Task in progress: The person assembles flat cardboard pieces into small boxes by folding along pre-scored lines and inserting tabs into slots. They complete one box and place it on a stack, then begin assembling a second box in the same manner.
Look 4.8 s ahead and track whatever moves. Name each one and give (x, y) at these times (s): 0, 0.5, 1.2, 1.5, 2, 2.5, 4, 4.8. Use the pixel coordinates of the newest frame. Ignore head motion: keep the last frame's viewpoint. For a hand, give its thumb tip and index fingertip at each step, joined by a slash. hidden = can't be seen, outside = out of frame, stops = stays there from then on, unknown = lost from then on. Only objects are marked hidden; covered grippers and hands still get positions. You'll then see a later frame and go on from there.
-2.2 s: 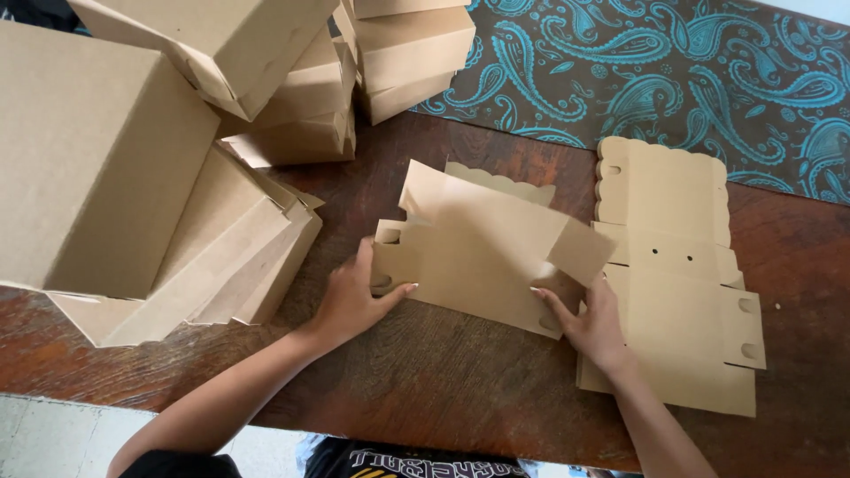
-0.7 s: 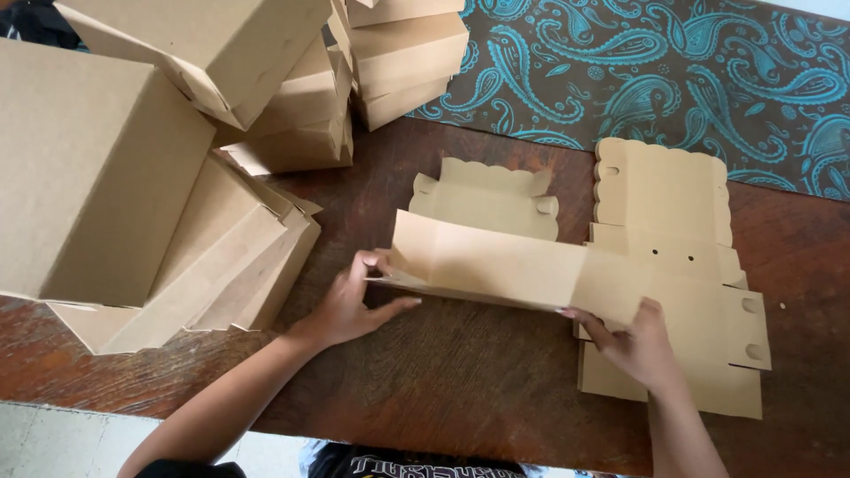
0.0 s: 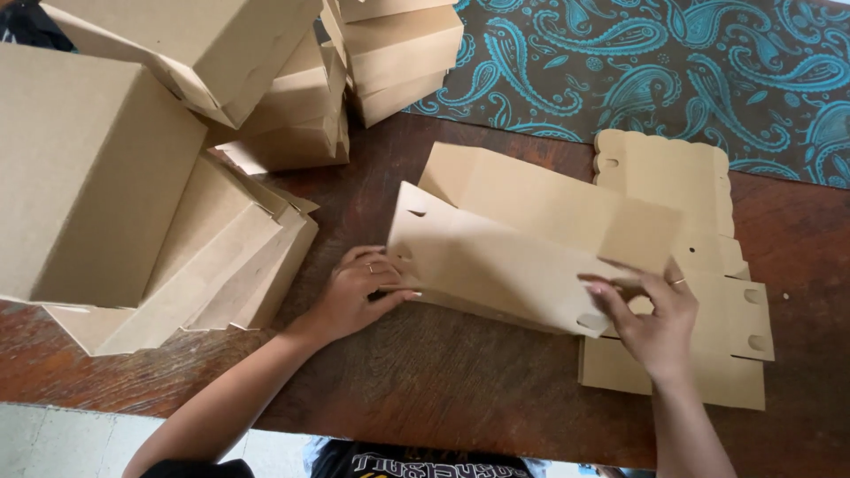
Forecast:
brown die-cut cardboard box blank: (511, 259) (480, 235) (482, 230) (485, 227) (471, 229) (449, 232) (468, 231) (476, 224)
left hand: (412, 296)/(409, 288) (411, 278)/(398, 255) (409, 299)/(405, 271) (409, 294)/(407, 278) (397, 281)/(386, 284) (369, 277)/(366, 283) (403, 283)/(380, 255) (408, 281)/(383, 279)
right hand: (590, 286)/(602, 277) (504, 313)/(503, 282) (495, 318)/(489, 271) (505, 302)/(495, 270) (554, 301)/(570, 289) (540, 292)/(574, 279) (523, 307)/(547, 322) (534, 296)/(555, 315)

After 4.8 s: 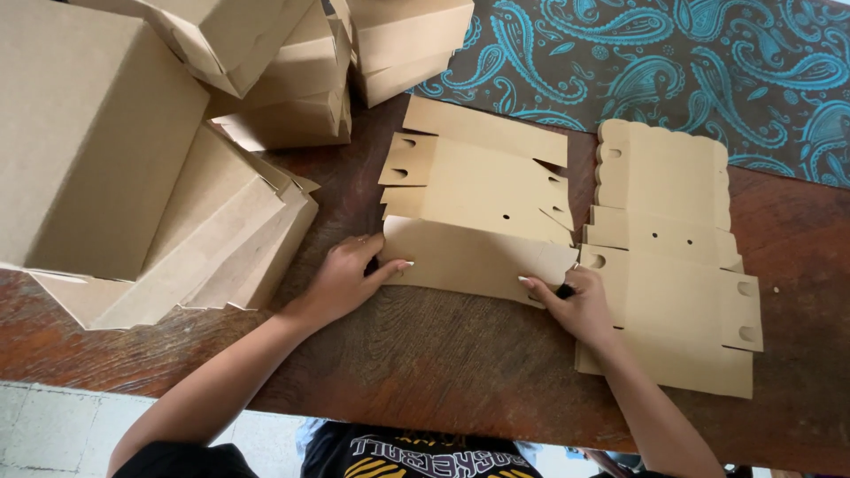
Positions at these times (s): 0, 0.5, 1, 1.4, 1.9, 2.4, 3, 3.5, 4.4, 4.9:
left hand: (409, 266)/(383, 264) (405, 260)/(383, 258) (403, 259)/(387, 250) (399, 260)/(387, 240) (396, 254)/(384, 244) (387, 242)/(383, 246) (399, 260)/(372, 260) (399, 253)/(376, 252) (407, 273)/(379, 239) (405, 271)/(380, 223)
right hand: (534, 284)/(554, 303) (531, 295)/(535, 284) (524, 270)/(550, 284) (522, 279)/(555, 286) (531, 292)/(549, 284) (531, 289)/(532, 282) (526, 286)/(543, 303) (528, 277)/(553, 299) (534, 278)/(549, 295) (526, 283)/(543, 294)

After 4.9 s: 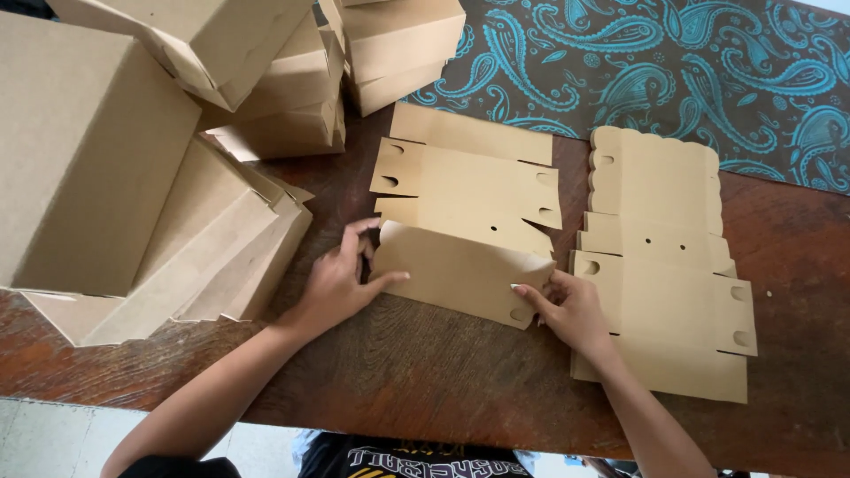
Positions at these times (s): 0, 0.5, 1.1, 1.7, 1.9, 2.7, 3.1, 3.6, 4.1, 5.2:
brown die-cut cardboard box blank: (467, 218) (468, 223) (468, 228) (550, 299) (601, 286) (481, 214) (482, 215) (473, 218) (470, 202) (475, 209)
left hand: (400, 279)/(374, 231) (399, 272)/(379, 259) (412, 347)/(430, 279) (394, 283)/(379, 237) (389, 281)/(394, 273) (414, 324)/(427, 298) (398, 270)/(374, 218) (399, 278)/(400, 246) (396, 266)/(376, 219) (377, 261)/(392, 226)
right hand: (521, 289)/(538, 300) (513, 298)/(542, 291) (483, 343)/(477, 288) (704, 323)/(700, 316) (761, 257)/(708, 219) (530, 301)/(524, 246) (539, 273)/(556, 236) (527, 286)/(531, 242) (543, 272)/(558, 233) (560, 275)/(554, 238)

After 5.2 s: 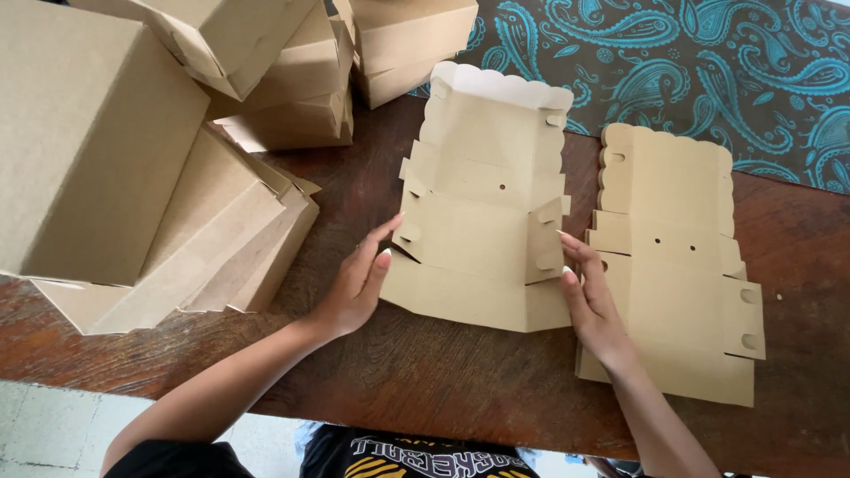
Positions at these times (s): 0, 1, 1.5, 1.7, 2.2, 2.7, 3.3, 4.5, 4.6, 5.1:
brown die-cut cardboard box blank: (483, 204) (481, 203) (482, 202) (481, 203) (480, 205) (470, 208) (473, 225) (478, 236) (481, 235) (467, 250)
left hand: (384, 255)/(399, 220) (410, 274)/(418, 229) (438, 315)/(426, 233) (438, 316)/(430, 237) (435, 351)/(444, 265) (430, 312)/(425, 293) (431, 286)/(385, 207) (430, 332)/(437, 254) (426, 322)/(432, 260) (424, 281)/(413, 257)
right hand: (568, 273)/(563, 236) (576, 274)/(538, 236) (489, 312)/(540, 238) (478, 312)/(519, 242) (477, 364)/(485, 265) (498, 313)/(504, 312) (491, 300)/(552, 232) (505, 316)/(494, 275) (510, 306)/(503, 281) (504, 293)/(525, 275)

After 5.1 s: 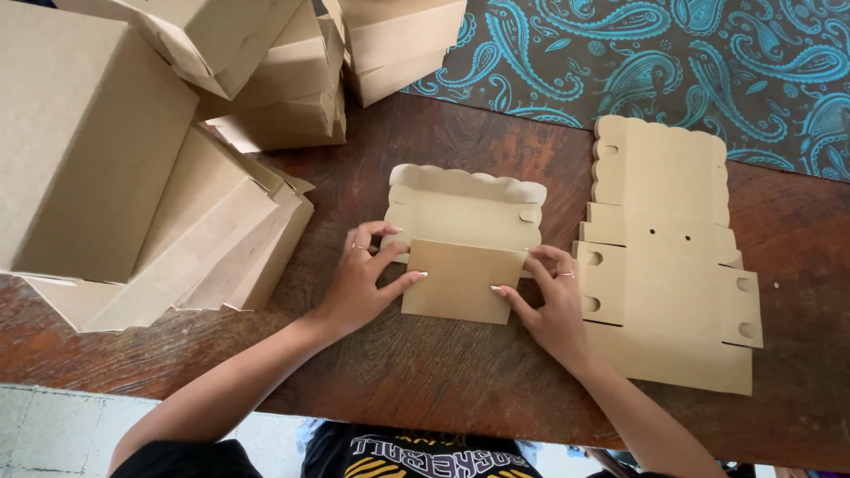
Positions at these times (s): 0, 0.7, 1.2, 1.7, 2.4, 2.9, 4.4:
brown die-cut cardboard box blank: (461, 246) (465, 250) (465, 254) (462, 254) (471, 275) (467, 272) (466, 246)
left hand: (418, 277)/(407, 254) (433, 303)/(420, 229) (434, 336)/(431, 233) (418, 305)/(424, 254) (430, 321)/(419, 277) (438, 332)/(430, 242) (425, 270)/(405, 237)
right hand: (498, 287)/(519, 269) (505, 293)/(504, 266) (497, 293)/(513, 237) (491, 309)/(491, 264) (503, 329)/(505, 290) (487, 327)/(493, 278) (499, 276)/(541, 228)

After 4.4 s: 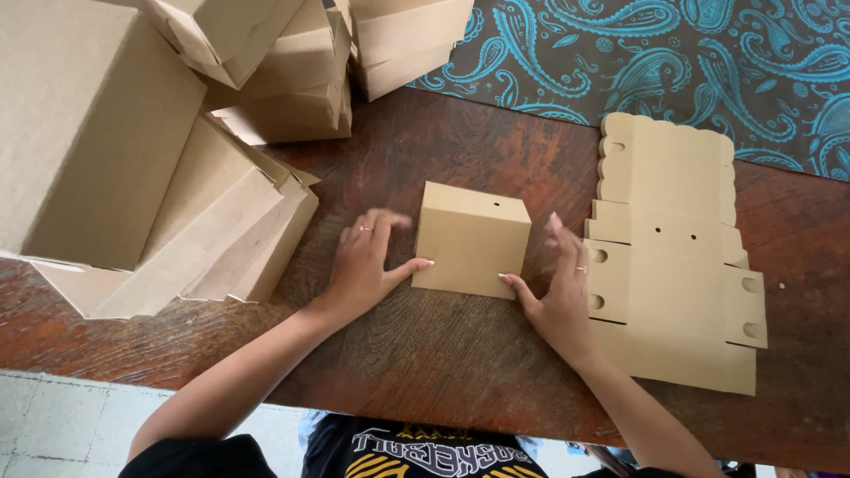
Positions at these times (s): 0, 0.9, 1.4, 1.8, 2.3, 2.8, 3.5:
brown die-cut cardboard box blank: (470, 242) (475, 227) (490, 194) (487, 193) (500, 163) (573, 92) (577, 90)
left hand: (429, 265)/(409, 232) (476, 274)/(477, 214) (493, 230)/(488, 178) (480, 193)/(439, 144) (468, 145)/(459, 104) (508, 63)/outside (462, 54)/(467, 94)
right hand: (503, 272)/(546, 224) (486, 287)/(492, 235) (488, 202)/(507, 158) (490, 194)/(537, 144) (524, 170)/(564, 131) (678, 46)/outside (674, 108)/(652, 123)

